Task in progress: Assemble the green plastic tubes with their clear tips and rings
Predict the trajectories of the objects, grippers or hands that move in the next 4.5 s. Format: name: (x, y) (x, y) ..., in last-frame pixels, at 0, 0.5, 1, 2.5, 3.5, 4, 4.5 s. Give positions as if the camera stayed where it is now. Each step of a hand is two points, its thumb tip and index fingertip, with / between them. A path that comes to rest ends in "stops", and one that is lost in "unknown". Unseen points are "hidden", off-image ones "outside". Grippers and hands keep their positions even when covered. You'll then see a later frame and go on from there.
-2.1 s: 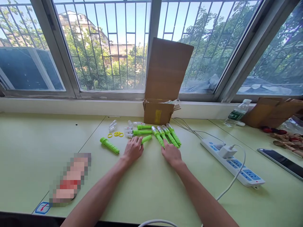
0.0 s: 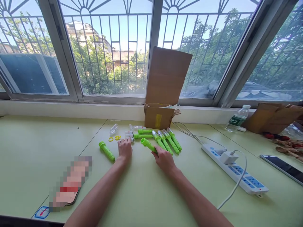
green plastic tube: (149, 146) (149, 146) (149, 147) (151, 152) (150, 155) stops
yellow ring: (130, 139) (140, 140) (141, 142) (143, 146) (146, 149) stops
left hand: (128, 144)/(131, 141) (140, 145)/(142, 142) (142, 147)/(142, 143) (147, 150)/(143, 143) (147, 152)/(146, 147) (148, 154)/(146, 149) (148, 156)/(145, 153)
right hand: (154, 152)/(153, 149) (154, 152)/(153, 148) (155, 153)/(153, 150) (153, 157)/(150, 148) (149, 158)/(148, 147) stops

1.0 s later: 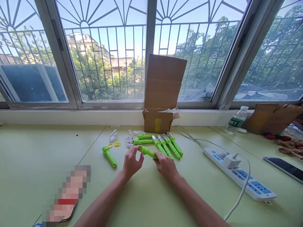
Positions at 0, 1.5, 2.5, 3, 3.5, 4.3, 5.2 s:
green plastic tube: (149, 153) (151, 158) (151, 161) (152, 161) (151, 162) (152, 159) (153, 158)
yellow ring: (141, 148) (143, 152) (146, 155) (147, 156) (146, 157) (147, 156) (148, 154)
left hand: (142, 153)/(142, 149) (147, 156)/(143, 149) (147, 159)/(146, 153) (148, 161)/(146, 155) (148, 163)/(145, 159) (150, 160)/(146, 159) (149, 158)/(147, 157)
right hand: (155, 159)/(153, 155) (153, 163)/(150, 154) (149, 165)/(148, 153) (150, 164)/(148, 155) (150, 165)/(146, 154) (150, 163)/(147, 152) (150, 161)/(147, 150)

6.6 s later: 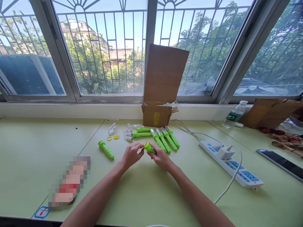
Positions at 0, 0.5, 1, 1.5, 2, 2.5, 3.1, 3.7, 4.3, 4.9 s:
left hand: (143, 150)/(146, 149) (142, 150)/(145, 150) (142, 150)/(144, 149) (143, 150)/(143, 151) (141, 150)/(141, 151) (141, 150)/(142, 150) (142, 151)/(142, 151) (144, 152)/(144, 154) (141, 149)/(141, 150) (139, 148)/(139, 150)

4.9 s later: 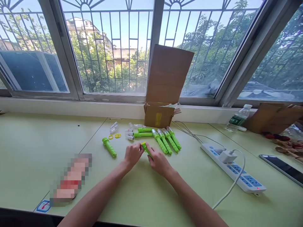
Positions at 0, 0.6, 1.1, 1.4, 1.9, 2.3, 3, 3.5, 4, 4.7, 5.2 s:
green plastic tube: (147, 149) (153, 147) (149, 148) (148, 146) (146, 147) (148, 146) (146, 147) (148, 146) (148, 146) (146, 146) (145, 147)
yellow ring: (143, 144) (148, 140) (143, 142) (143, 141) (142, 143) (144, 141) (141, 143) (143, 141) (142, 141) (141, 142) (140, 143)
right hand: (150, 157)/(145, 143) (153, 153)/(152, 139) (153, 155)/(148, 143) (154, 155)/(147, 144) (152, 156)/(146, 144) (154, 154)/(148, 144) (154, 157)/(144, 147) (154, 153)/(148, 142) (156, 153)/(149, 144) (155, 154)/(147, 146) (154, 154)/(146, 147)

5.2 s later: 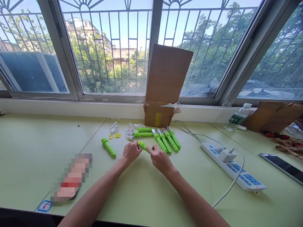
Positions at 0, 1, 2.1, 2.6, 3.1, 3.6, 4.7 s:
right hand: (154, 154)/(146, 146) (154, 151)/(148, 145) (155, 153)/(147, 146) (156, 154)/(149, 144) (154, 151)/(148, 143) (154, 153)/(147, 147) (154, 149)/(152, 142)

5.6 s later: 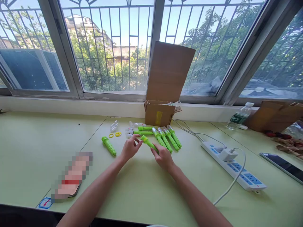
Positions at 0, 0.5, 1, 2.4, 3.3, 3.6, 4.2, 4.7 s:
right hand: (152, 149)/(150, 144) (152, 150)/(150, 146) (152, 151)/(150, 146) (149, 150)/(147, 145) (152, 144)/(148, 147) (149, 148)/(149, 145) (150, 145)/(148, 150) (148, 147)/(146, 151)

